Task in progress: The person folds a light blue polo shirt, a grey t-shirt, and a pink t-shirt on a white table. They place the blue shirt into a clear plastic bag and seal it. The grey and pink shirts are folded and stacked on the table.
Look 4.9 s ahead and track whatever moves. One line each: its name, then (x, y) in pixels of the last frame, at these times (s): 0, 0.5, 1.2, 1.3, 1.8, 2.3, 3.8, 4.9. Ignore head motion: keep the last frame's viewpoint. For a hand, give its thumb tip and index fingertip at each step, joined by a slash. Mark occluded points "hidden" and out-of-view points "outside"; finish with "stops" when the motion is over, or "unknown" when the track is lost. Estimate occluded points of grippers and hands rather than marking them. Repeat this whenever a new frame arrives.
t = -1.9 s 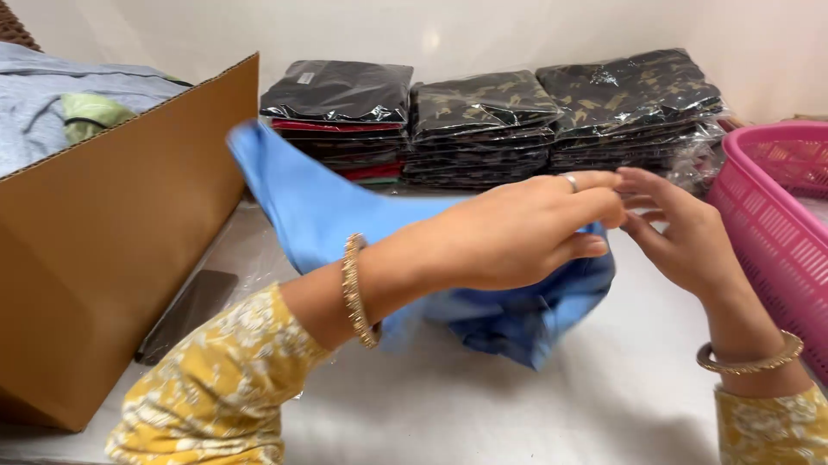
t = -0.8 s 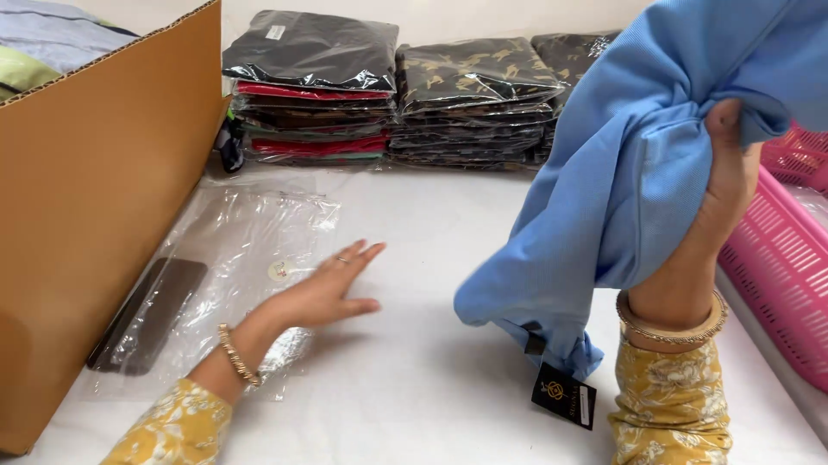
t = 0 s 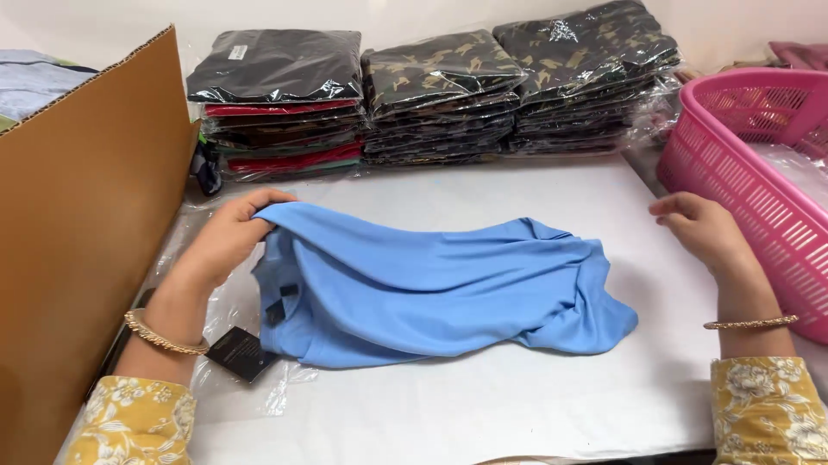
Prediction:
light blue t-shirt: (433, 287) (431, 270) (425, 108) (434, 165) (457, 279) (451, 284) (458, 267) (458, 262)
left hand: (281, 217)/(299, 205) (208, 215)/(252, 178) (132, 80)/(164, 59) (175, 171)/(204, 153) (263, 389)/(299, 350) (271, 385)/(282, 374) (295, 306)/(287, 302) (301, 333)/(309, 306)
right hand: (659, 217)/(647, 212) (555, 256)/(541, 233) (701, 111)/(694, 93) (681, 164)/(669, 145) (667, 348)/(626, 317) (684, 337)/(664, 328) (619, 269)/(633, 271) (626, 282)/(646, 278)

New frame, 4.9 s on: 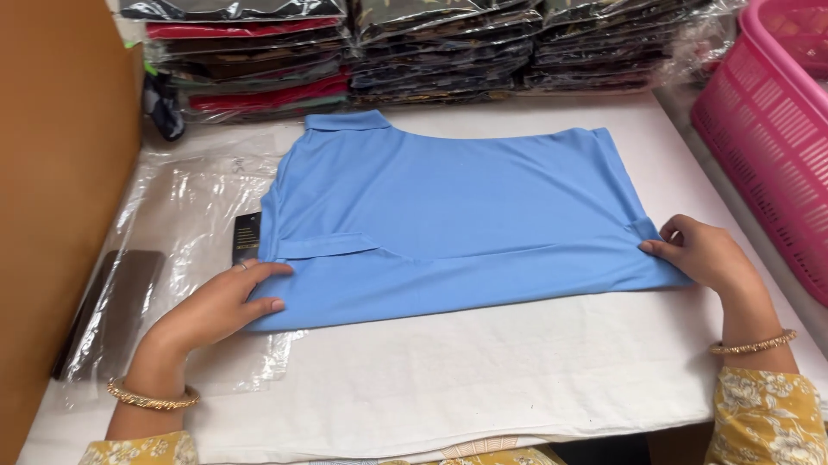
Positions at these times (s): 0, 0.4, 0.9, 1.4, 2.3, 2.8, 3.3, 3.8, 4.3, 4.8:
light blue t-shirt: (459, 222) (453, 228) (466, 224) (455, 224) (472, 233) (473, 248) (475, 249) (465, 251) (471, 250) (462, 255)
left hand: (281, 303)/(289, 272) (374, 314)/(378, 264) (333, 305)/(340, 257) (365, 273)/(372, 226) (301, 164)/(297, 143) (266, 201)/(270, 181) (272, 199)/(275, 178) (266, 177)/(265, 166) (274, 175)/(269, 181) (279, 189)/(278, 182)
right hand: (640, 247)/(662, 242) (578, 258)/(570, 219) (612, 232)/(617, 199) (568, 204)/(570, 173) (649, 164)/(656, 153) (639, 221)/(632, 206) (659, 218)/(645, 207) (664, 214)/(638, 209) (664, 207)/(650, 203) (651, 176)/(649, 166)

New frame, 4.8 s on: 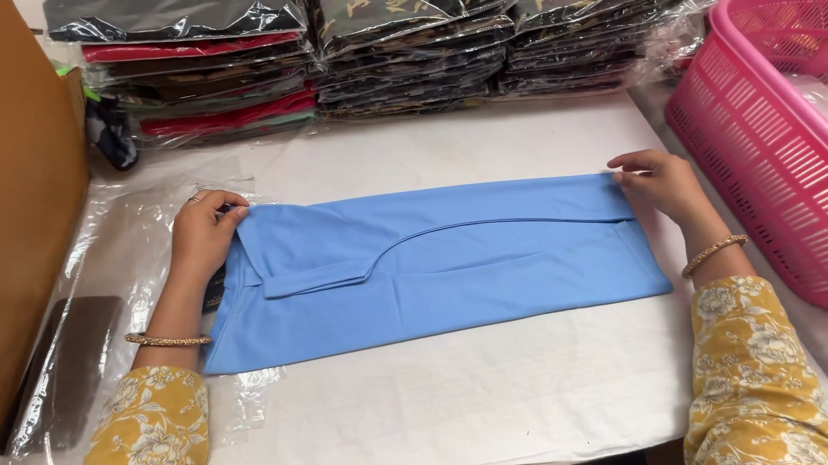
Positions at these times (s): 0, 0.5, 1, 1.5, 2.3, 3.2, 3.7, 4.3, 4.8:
light blue t-shirt: (440, 265) (449, 267) (449, 261) (451, 251) (450, 258) (453, 262) (436, 258) (401, 267) (395, 266)
left hand: (248, 210)/(247, 203) (226, 209)/(222, 203) (308, 243)/(290, 208) (188, 183)/(197, 166) (266, 211)/(263, 203) (351, 243)/(342, 203) (392, 233)/(385, 203) (657, 310)/(679, 296) (593, 297)/(601, 266)
right hand: (622, 173)/(619, 164) (605, 180)/(606, 175) (571, 206)/(566, 176) (566, 200)/(563, 170) (599, 185)/(601, 174) (569, 206)/(565, 176) (651, 165)/(649, 154) (599, 182)/(609, 167) (512, 182)/(513, 166)

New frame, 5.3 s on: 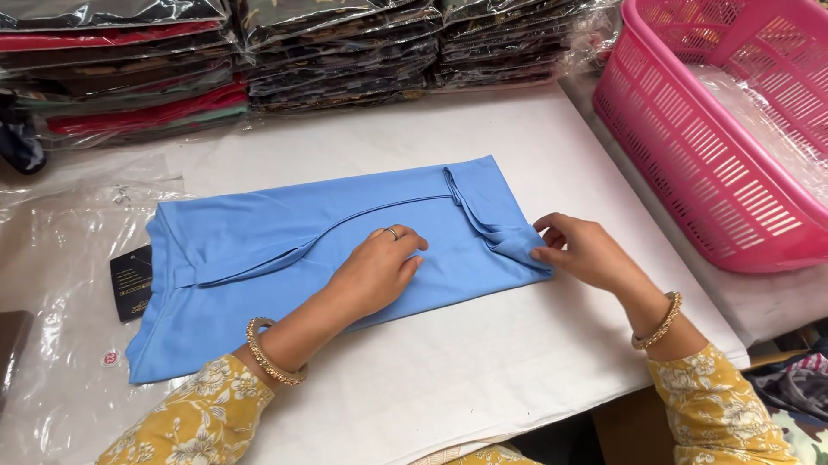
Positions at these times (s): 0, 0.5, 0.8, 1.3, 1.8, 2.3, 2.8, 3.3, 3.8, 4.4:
light blue t-shirt: (343, 258) (336, 264) (338, 261) (311, 263) (285, 272) (277, 267) (265, 167) (359, 131) (361, 222) (370, 227)
left hand: (420, 261)/(425, 250) (512, 306)/(530, 292) (537, 291)/(544, 274) (425, 282)/(401, 282) (202, 353)/(186, 331) (192, 352)/(158, 348) (94, 191)/(42, 131) (248, 134)/(259, 105) (245, 269)/(258, 249) (292, 211)/(276, 181)
right hand: (532, 254)/(537, 231) (528, 201)/(515, 188) (501, 184)/(478, 177) (399, 137)/(390, 130) (187, 217)/(178, 207) (188, 219)/(163, 206) (361, 93)/(355, 69) (454, 117)/(453, 93) (543, 192)/(534, 173) (478, 244)/(471, 231)

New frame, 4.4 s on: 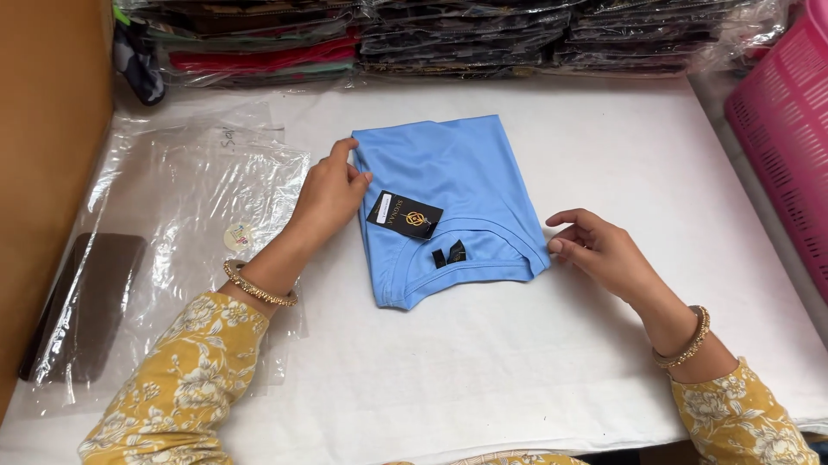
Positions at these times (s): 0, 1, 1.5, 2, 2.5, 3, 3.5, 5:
light blue t-shirt: (446, 207) (443, 208) (448, 195) (446, 203) (453, 200) (447, 192) (580, 159) (687, 144)
clear plastic bag: (213, 252) (213, 252) (213, 252) (213, 252) (213, 252) (213, 252) (220, 280) (392, 245)
left hand: (372, 180)/(360, 147) (429, 167)/(415, 131) (361, 193)/(352, 171) (388, 238)/(363, 196) (414, 248)/(406, 242) (488, 255)/(460, 213) (282, 278)/(251, 226) (469, 259)/(485, 249)
right hand: (558, 242)/(551, 227) (458, 171)/(459, 136) (521, 199)/(533, 174) (520, 211)/(522, 204) (506, 205)/(521, 170) (430, 188)/(447, 184) (589, 136)/(582, 128) (711, 109)/(702, 96)

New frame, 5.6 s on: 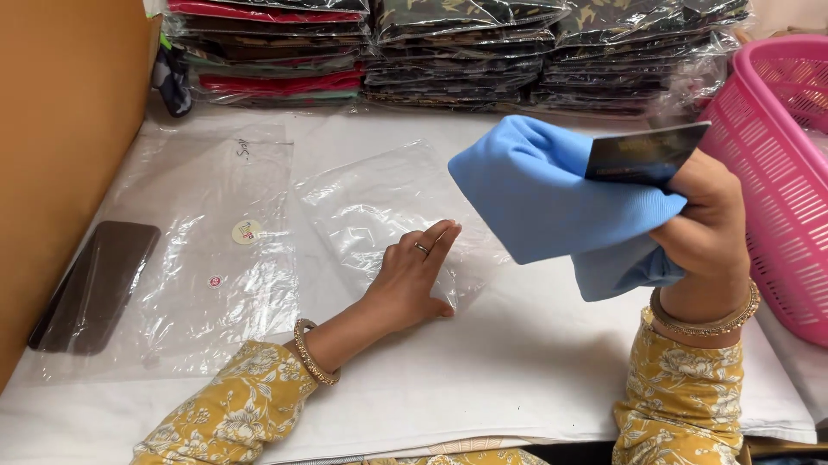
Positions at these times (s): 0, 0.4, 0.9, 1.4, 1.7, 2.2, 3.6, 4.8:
light blue t-shirt: (569, 207) (488, 313) (483, 225) (472, 282) (467, 283) (430, 179) (412, 190) (446, 221)
clear plastic bag: (395, 226) (386, 204) (380, 213) (389, 199) (388, 204) (409, 156) (418, 198) (475, 232)
left hand: (449, 314)/(453, 232) (413, 264)/(444, 201) (442, 279)/(461, 258) (415, 261)/(467, 212) (434, 257)/(477, 203) (516, 281)/(567, 254) (535, 323)/(554, 261) (401, 195)/(370, 163)
right hand: (619, 202)/(614, 165) (524, 309)/(506, 302) (509, 243)/(496, 225) (475, 281)/(452, 270) (464, 256)/(461, 243) (459, 185)/(454, 163) (419, 184)/(418, 176) (478, 237)/(484, 210)

